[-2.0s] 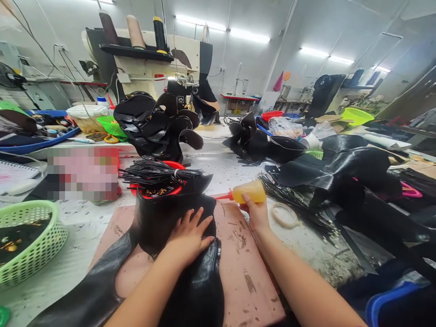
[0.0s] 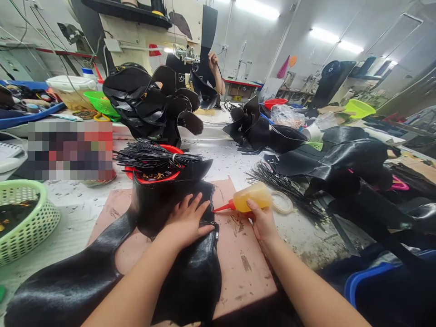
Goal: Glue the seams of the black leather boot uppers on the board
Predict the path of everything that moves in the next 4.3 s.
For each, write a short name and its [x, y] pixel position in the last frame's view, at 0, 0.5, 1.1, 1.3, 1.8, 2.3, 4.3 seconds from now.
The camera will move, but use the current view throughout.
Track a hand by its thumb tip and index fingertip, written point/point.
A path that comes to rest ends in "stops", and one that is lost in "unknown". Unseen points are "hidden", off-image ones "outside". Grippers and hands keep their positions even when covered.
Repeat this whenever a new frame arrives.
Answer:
black leather boot upper: [169, 233] [171, 233] [170, 233] [170, 233] [171, 235] hidden [176, 246]
yellow glue bottle with red nozzle: [251, 199] [256, 206] [257, 219] [260, 224] [266, 243] [272, 254] [291, 235]
left hand: [210, 227]/[208, 204] [211, 251]/[208, 203] [207, 258]/[209, 203] stops
right hand: [248, 199]/[250, 194] [250, 208]/[254, 202] [253, 225]/[256, 215] [254, 231]/[257, 220] [262, 251]/[263, 237] [267, 266]/[265, 247] [296, 242]/[283, 236]

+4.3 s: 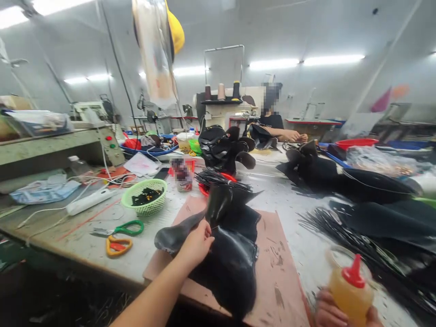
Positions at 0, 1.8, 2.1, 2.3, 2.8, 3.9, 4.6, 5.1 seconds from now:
black leather boot upper: [221, 243] [145, 166] stops
yellow glue bottle with red nozzle: [352, 292] hidden hidden [346, 301] [346, 301] hidden hidden hidden
left hand: [211, 238]/[212, 235] [175, 273]/[181, 261] [123, 275]/[133, 268] [121, 262]/[128, 257] [155, 202]/[174, 195] [171, 162]/[168, 160] [165, 156]/[164, 159] [148, 151]/[147, 154]
right hand: [352, 297]/[337, 287] [206, 208]/[219, 191] [203, 289]/[207, 270] unknown

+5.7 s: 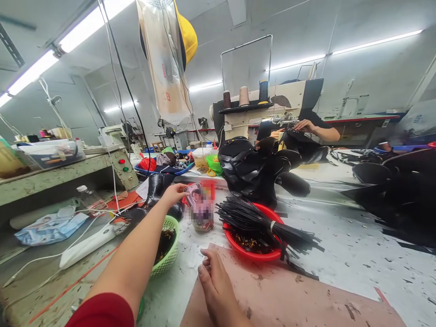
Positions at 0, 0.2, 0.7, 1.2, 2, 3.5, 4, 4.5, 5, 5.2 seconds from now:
left hand: [188, 186]/[188, 187] [189, 185]/[188, 187] [178, 175]/[178, 177] [187, 190]/[188, 184] [175, 185]/[174, 187] unknown
right hand: [201, 266]/[199, 252] [202, 265]/[200, 252] [203, 264]/[200, 252] [203, 263]/[201, 252] [204, 262]/[201, 251] [239, 257]/[230, 236] unknown

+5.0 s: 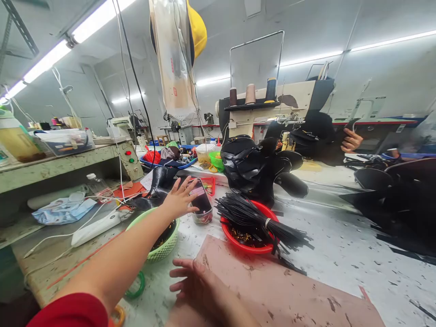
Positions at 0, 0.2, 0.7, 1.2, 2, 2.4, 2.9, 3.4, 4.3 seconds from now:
left hand: [198, 208]/[198, 197] [194, 202]/[195, 200] [196, 193]/[206, 191] [186, 192]/[197, 191] [178, 192]/[189, 188] [174, 191]/[186, 186] [197, 190]/[207, 188] [194, 187]/[206, 184] [178, 184]/[185, 180]

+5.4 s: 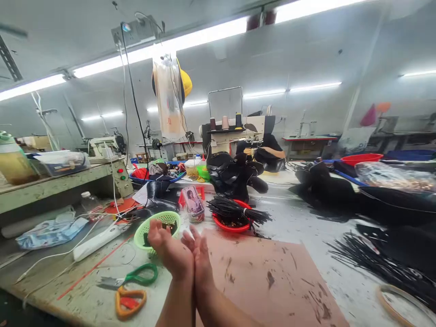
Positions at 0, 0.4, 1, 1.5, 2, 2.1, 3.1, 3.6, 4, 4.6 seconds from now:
left hand: [156, 230]/[148, 220] [26, 271]/[56, 243] [29, 282]/[55, 271] [42, 269]/[52, 275] [40, 278]/[65, 256] [42, 275]/[61, 260] [29, 308]/[72, 275] [26, 321]/[61, 290] [31, 318]/[72, 283] [31, 320]/[77, 267]
right hand: [206, 236]/[190, 224] outside unknown

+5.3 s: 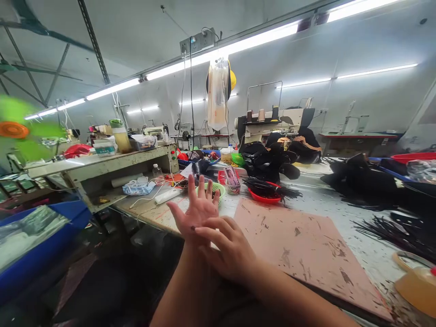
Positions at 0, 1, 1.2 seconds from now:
left hand: [165, 201]/[189, 173] [180, 204]/[203, 181] [185, 203]/[206, 181]
right hand: [206, 245]/[196, 235] [211, 241]/[204, 236] [215, 238]/[208, 234]

